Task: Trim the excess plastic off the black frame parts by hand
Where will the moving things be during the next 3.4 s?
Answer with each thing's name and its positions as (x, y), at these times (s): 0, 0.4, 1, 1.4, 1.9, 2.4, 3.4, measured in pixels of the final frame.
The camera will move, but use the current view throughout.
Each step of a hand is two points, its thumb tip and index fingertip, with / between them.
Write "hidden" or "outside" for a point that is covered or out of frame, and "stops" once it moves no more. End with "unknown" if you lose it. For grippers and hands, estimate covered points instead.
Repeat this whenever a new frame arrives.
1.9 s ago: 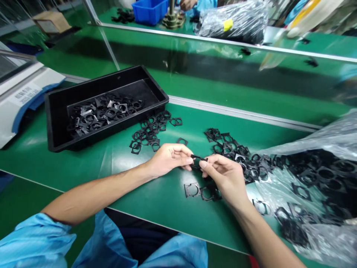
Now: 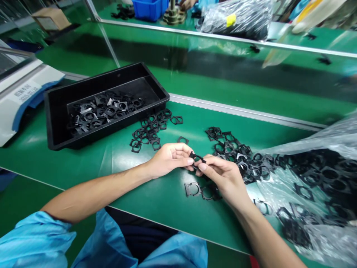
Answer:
right hand: (198, 164)/(197, 170) (197, 162)/(197, 169) (198, 160)/(197, 167) (198, 161)/(199, 160) (199, 161)/(200, 159) (196, 164)/(196, 156) (195, 167)/(197, 161)

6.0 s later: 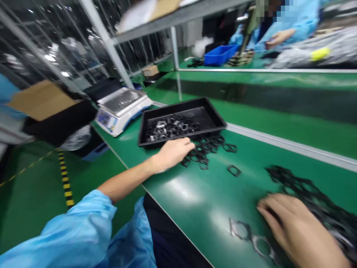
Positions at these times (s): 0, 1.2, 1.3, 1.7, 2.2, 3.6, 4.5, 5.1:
black plastic frame part: hidden (246, 201) (246, 198) (250, 197) (245, 198) (249, 199) (245, 209) (251, 212)
left hand: (186, 148)/(188, 150) (248, 195)/(238, 192) (248, 192)/(238, 188) (246, 192)/(241, 189) (244, 192)/(238, 191) (244, 196)/(241, 192) (239, 200)/(238, 203) (237, 203)/(249, 211)
right hand: (255, 202)/(256, 210) (256, 196)/(256, 196) (253, 197)/(252, 195) (256, 197)/(260, 201) (250, 200)/(252, 203) (251, 203)/(251, 208) (252, 213)/(250, 220) (258, 205)/(255, 215)

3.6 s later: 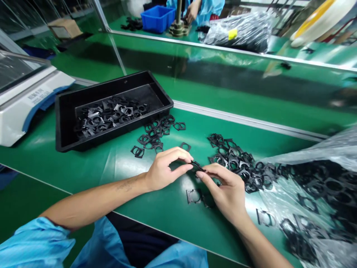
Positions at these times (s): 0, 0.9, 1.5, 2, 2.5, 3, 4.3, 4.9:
black plastic frame part: (196, 167) (195, 175) (199, 176) (195, 175) (195, 175) (195, 176) (195, 168) (198, 170)
left hand: (192, 165)/(190, 163) (190, 170)/(189, 172) (188, 173)/(197, 177) (192, 173)/(188, 171) (193, 173)/(187, 172) (192, 173)/(188, 173) (196, 168)/(190, 164) (196, 172)/(193, 166)
right hand: (198, 169)/(199, 173) (200, 177)/(199, 183) (203, 170)/(202, 177) (200, 177)/(198, 177) (199, 176)/(199, 177) (199, 178)/(199, 183) (195, 169)/(200, 172) (199, 168)/(203, 174)

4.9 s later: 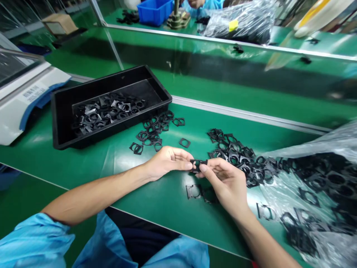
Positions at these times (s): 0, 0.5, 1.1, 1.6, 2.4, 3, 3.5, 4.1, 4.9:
black plastic frame part: (197, 165) (197, 167) (197, 163) (195, 163) (192, 160) (194, 163) (194, 161) (194, 165) (194, 167)
left hand: (195, 167)/(193, 161) (196, 172)/(194, 167) (198, 164)/(190, 161) (198, 164)/(187, 162) (194, 158)/(184, 154) (196, 165)/(187, 157) (195, 166)/(190, 157) (195, 169)/(193, 162) (195, 168)/(191, 164)
right hand: (199, 163)/(203, 170) (198, 163)/(203, 171) (198, 163)/(202, 168) (196, 161)/(200, 168) (192, 167)/(193, 167) (195, 168)/(195, 170) (197, 164)/(195, 171) (195, 164)/(196, 169) (194, 168)/(196, 165)

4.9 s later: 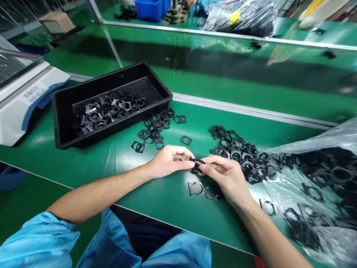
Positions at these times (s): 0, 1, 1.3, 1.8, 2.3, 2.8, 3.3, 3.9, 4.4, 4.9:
left hand: (198, 166)/(194, 162) (199, 162)/(195, 158) (199, 162)/(195, 159) (199, 161)/(192, 154) (193, 164)/(195, 158) (194, 163)/(197, 163) (195, 163)/(194, 164) (196, 166)/(192, 165) (188, 152)/(196, 155) (192, 158)/(192, 159)
right hand: (197, 165)/(198, 163) (200, 161)/(202, 160) (200, 161)/(202, 162) (202, 162)/(199, 161) (195, 165)/(197, 165) (190, 169)/(196, 173) (191, 168)/(197, 174) (195, 167)/(193, 169) (195, 164)/(192, 163) (201, 159)/(197, 157)

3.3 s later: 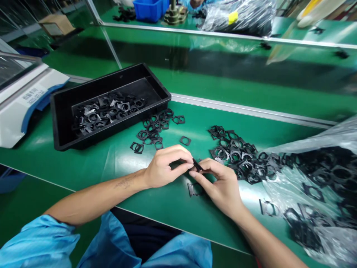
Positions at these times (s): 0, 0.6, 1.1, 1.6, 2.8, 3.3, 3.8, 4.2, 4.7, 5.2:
black plastic frame part: hidden hidden hidden hidden hidden hidden (191, 161) (194, 161) (200, 164) (197, 165)
left hand: (193, 164)/(192, 164) (195, 167)/(190, 166) (186, 152)/(194, 155) (191, 159)/(190, 159) (189, 153)/(192, 154) (190, 154)/(196, 156) (116, 100)/(123, 97) (185, 146)/(194, 141) (196, 161)/(200, 154) (196, 163)/(203, 158)
right hand: (190, 168)/(196, 174) (194, 167)/(191, 169) (193, 164)/(190, 164) (199, 160)/(195, 157) (202, 161)/(198, 159) (196, 163)/(194, 160) (197, 163)/(196, 162) (197, 165)/(192, 163) (205, 164)/(199, 166) (203, 171)/(198, 163)

